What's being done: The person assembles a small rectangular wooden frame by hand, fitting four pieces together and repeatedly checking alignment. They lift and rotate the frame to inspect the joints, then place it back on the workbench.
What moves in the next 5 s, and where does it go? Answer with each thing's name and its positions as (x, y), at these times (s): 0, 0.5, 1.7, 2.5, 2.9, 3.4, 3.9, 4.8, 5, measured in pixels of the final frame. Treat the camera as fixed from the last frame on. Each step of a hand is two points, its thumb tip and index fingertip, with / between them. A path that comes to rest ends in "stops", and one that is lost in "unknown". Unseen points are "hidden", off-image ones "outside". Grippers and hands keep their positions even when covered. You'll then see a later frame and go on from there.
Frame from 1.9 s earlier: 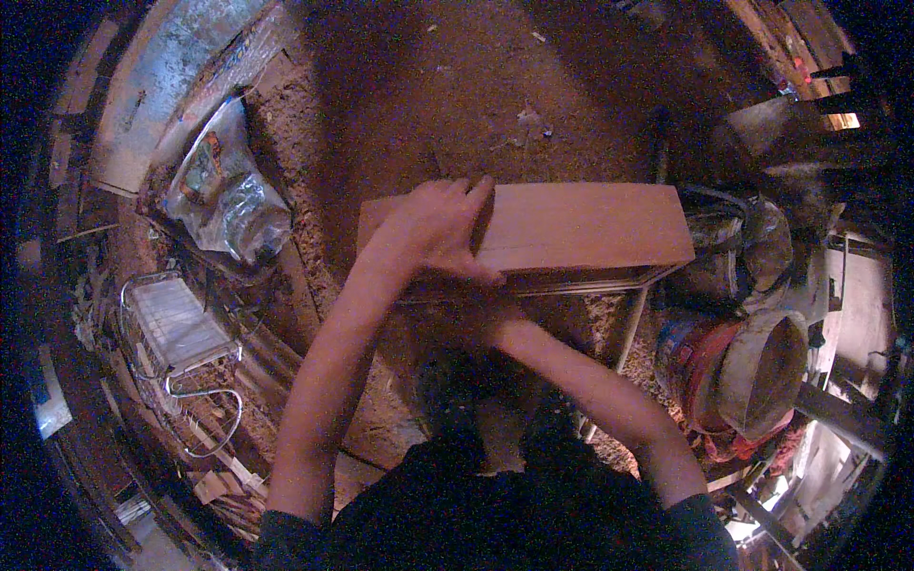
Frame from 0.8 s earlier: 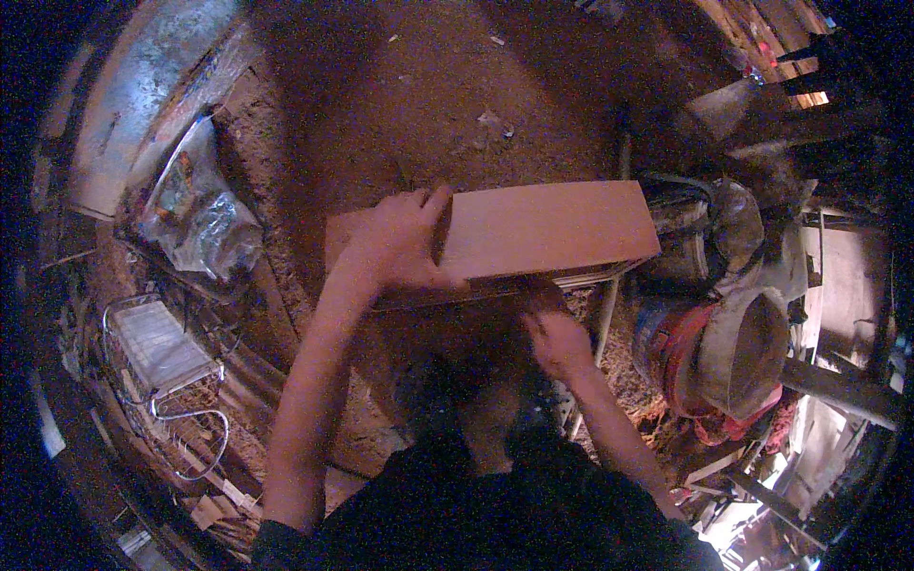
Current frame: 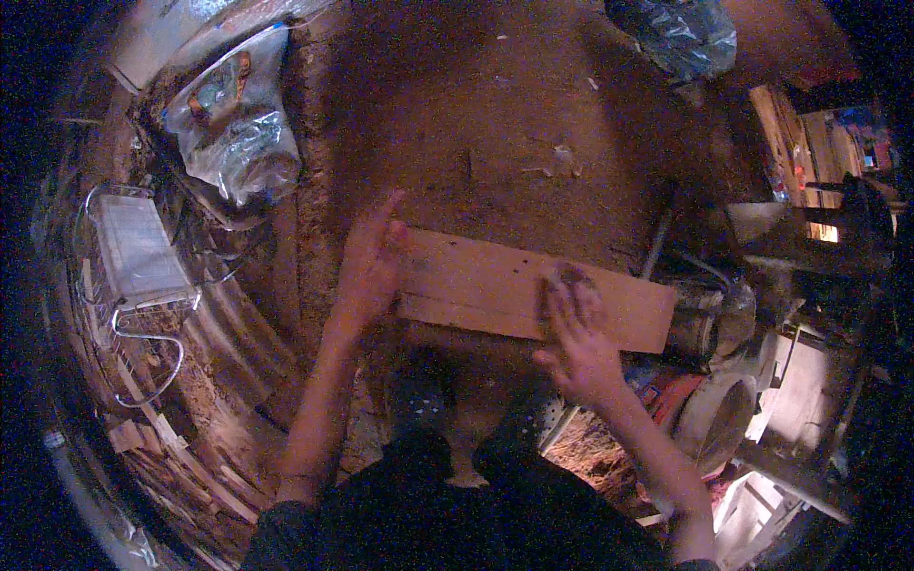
rectangular wooden frame: (526, 293) (533, 296) (541, 302) (534, 309) (528, 329) (521, 336) (521, 339) (517, 285) (518, 284)
piece of sandpaper: (566, 290) (427, 261) (648, 330) (669, 302) hidden hidden hidden (650, 315) (661, 284)
left hand: (412, 232)/(398, 199) (337, 229)/(359, 215) (392, 223)/(388, 218) (370, 255)/(380, 247) (404, 289)/(372, 263) (401, 294)/(366, 257) (393, 318)/(368, 230) (406, 268)/(378, 212) (410, 262)/(383, 205)
right hand: (539, 351)/(555, 292) (419, 316)/(421, 253) (596, 356)/(638, 326) (678, 311)/(654, 320) (659, 333)/(654, 347) (624, 344)/(649, 353) (636, 354)/(649, 351) (639, 309)/(642, 311) (651, 294)/(662, 274)

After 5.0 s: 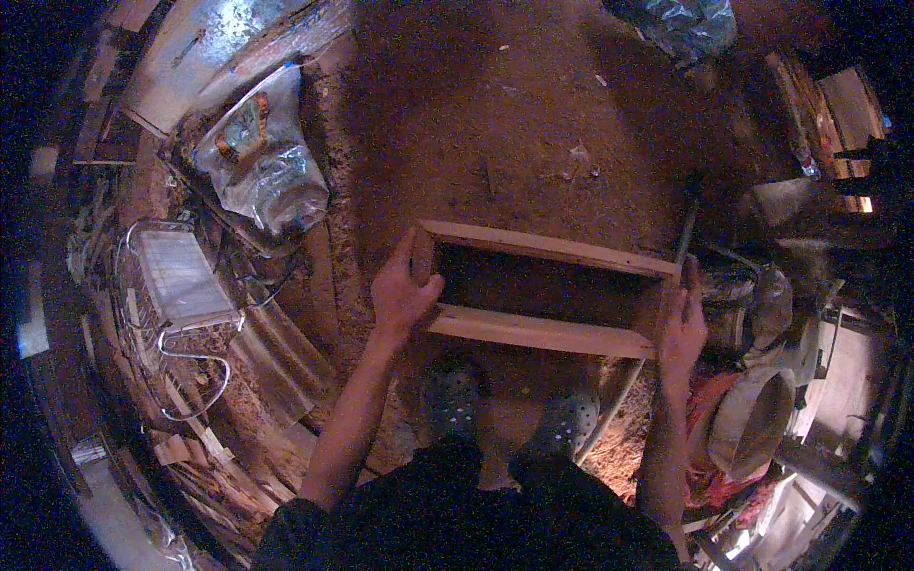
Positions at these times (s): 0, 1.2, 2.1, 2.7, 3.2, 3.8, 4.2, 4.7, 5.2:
piece of sandpaper: (688, 278) (629, 248) (627, 249) (600, 252) (551, 249) (441, 234) (537, 247) (470, 239) (566, 257)
left hand: (438, 277)/(407, 224) (430, 287)/(402, 234) (434, 279)/(404, 234) (433, 286)/(408, 235) (438, 283)/(408, 231) (435, 289)/(409, 241) (436, 287)/(409, 239) (423, 286)/(394, 242) (429, 286)/(402, 240)
right hand: (678, 290)/(689, 268) (594, 275)/(614, 237) (613, 284)/(621, 248) (586, 273)/(596, 235) (544, 269)/(553, 235) (446, 252)/(454, 232) (528, 262)/(541, 243) (467, 258)/(481, 236) (572, 269)/(569, 245)

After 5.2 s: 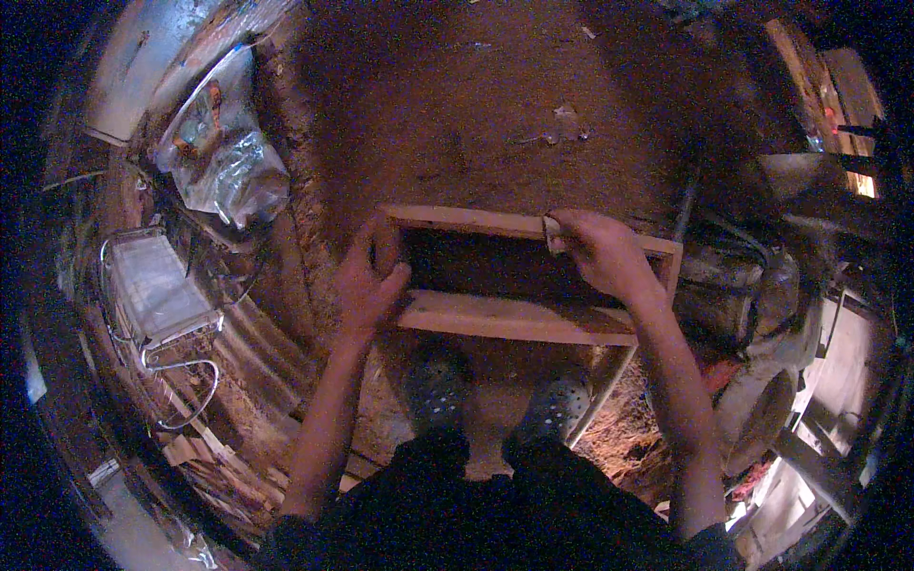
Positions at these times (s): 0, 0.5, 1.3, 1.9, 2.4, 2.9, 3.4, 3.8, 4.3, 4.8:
piece of sandpaper: (553, 233) (416, 213) (479, 225) (625, 250) (703, 251) (658, 273) (656, 270) (671, 334) (623, 328) (510, 305)
left hand: (402, 270)/(370, 221) (409, 272)/(377, 225) (396, 268)/(365, 213) (388, 266)/(360, 221) (390, 260)/(362, 215) (390, 259)/(360, 216) (387, 255)/(356, 214) (387, 258)/(357, 216) (387, 256)/(358, 212) (378, 243)/(367, 223)
right hand: (560, 246)/(556, 218) (432, 230)/(429, 209) (481, 235)/(483, 214) (621, 256)/(617, 232) (686, 252)/(701, 239) (656, 266)/(669, 269) (657, 258)/(670, 261) (659, 336)/(673, 322) (620, 348)/(623, 322) (500, 340)/(495, 313)

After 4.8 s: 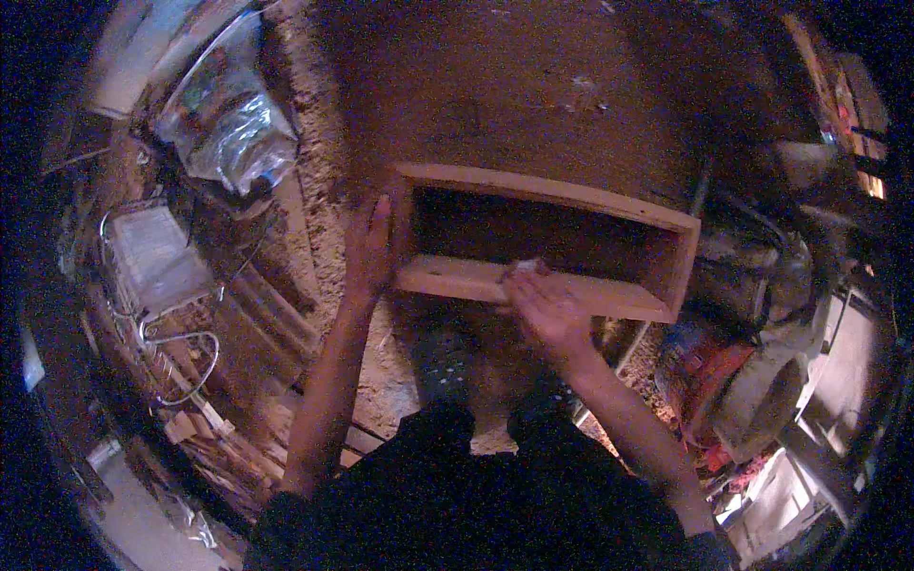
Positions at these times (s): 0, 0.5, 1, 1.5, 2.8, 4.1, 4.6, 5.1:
piece of sandpaper: (523, 274) (455, 270) (530, 281) (533, 288) (393, 186) (393, 254) (332, 264) (351, 262)
left hand: (387, 207)/(377, 186) (354, 258)/(353, 246) (367, 248)/(357, 229) (461, 303)/(437, 250) (403, 190)/(376, 173) (412, 258)/(384, 248) (364, 263)/(348, 255) (363, 271)/(351, 259)
right hand: (512, 310)/(508, 282) (453, 298)/(444, 269) (531, 308)/(520, 280) (546, 319)/(531, 294) (637, 261)/(638, 247) (629, 271)/(627, 252) (629, 266)/(628, 248) (630, 264)/(630, 245)

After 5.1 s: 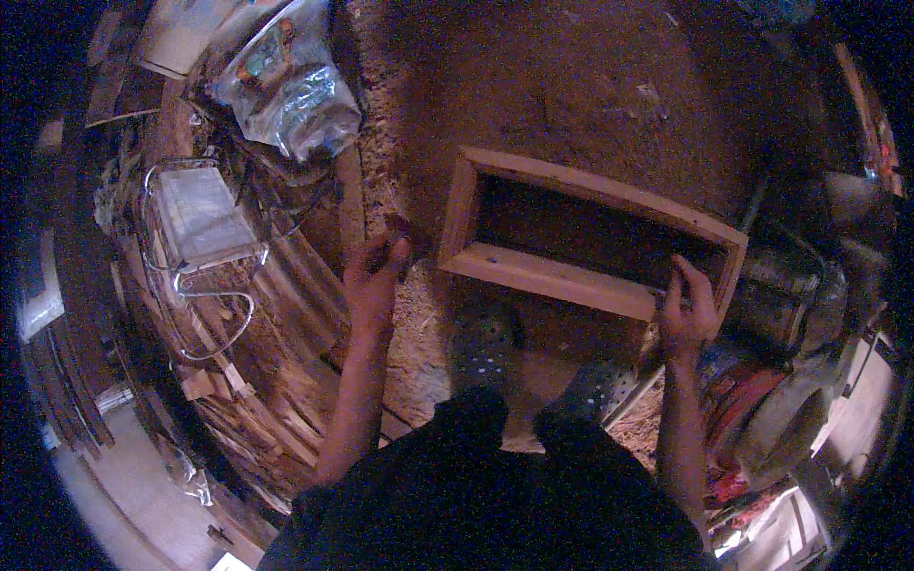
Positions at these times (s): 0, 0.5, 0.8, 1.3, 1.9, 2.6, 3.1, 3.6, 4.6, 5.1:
piece of sandpaper: (404, 240) (401, 224) (438, 243) (446, 288) (440, 278) (402, 260) (402, 134) (454, 141) (441, 164) (427, 291)
left hand: (415, 249)/(404, 237) (421, 226)/(408, 211) (440, 205)/(448, 208) (427, 267)/(443, 269) (421, 259)/(437, 260) (376, 250)/(399, 242) (419, 158)/(401, 151) (448, 146)/(451, 153) (444, 158)/(441, 161) (410, 283)/(409, 282)

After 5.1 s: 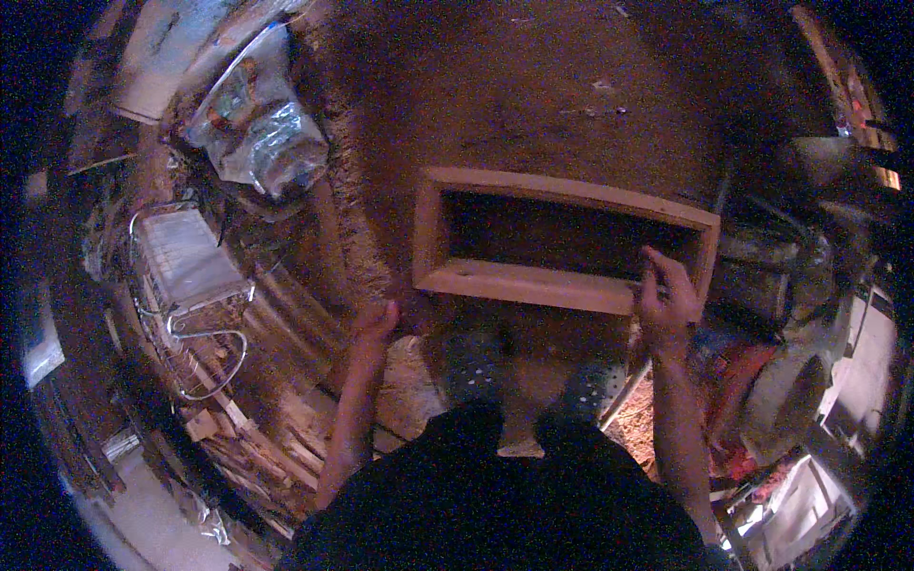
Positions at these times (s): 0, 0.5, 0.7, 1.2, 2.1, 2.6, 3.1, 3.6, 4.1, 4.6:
rectangular wooden frame: (563, 240) (584, 246) (584, 246) (564, 243) stops
piece of sandpaper: (410, 311) (524, 312) (594, 310) (708, 273) (675, 330) (604, 329) (670, 307) (588, 305) (680, 302) (697, 227)
left hand: (392, 305)/(392, 304) (516, 354)/(539, 319) (504, 319)/(510, 271) (436, 218)/(397, 192) (422, 221)/(392, 207) unknown
right hand: (649, 267)/(649, 250) (530, 368)/(530, 311) (605, 333)/(610, 312) (714, 266)/(706, 267) (702, 319)/(685, 312) (650, 327)/(627, 317) (648, 327)/(666, 294) (582, 345)/(584, 305) (675, 313)/(691, 290) (693, 246)/(706, 222)

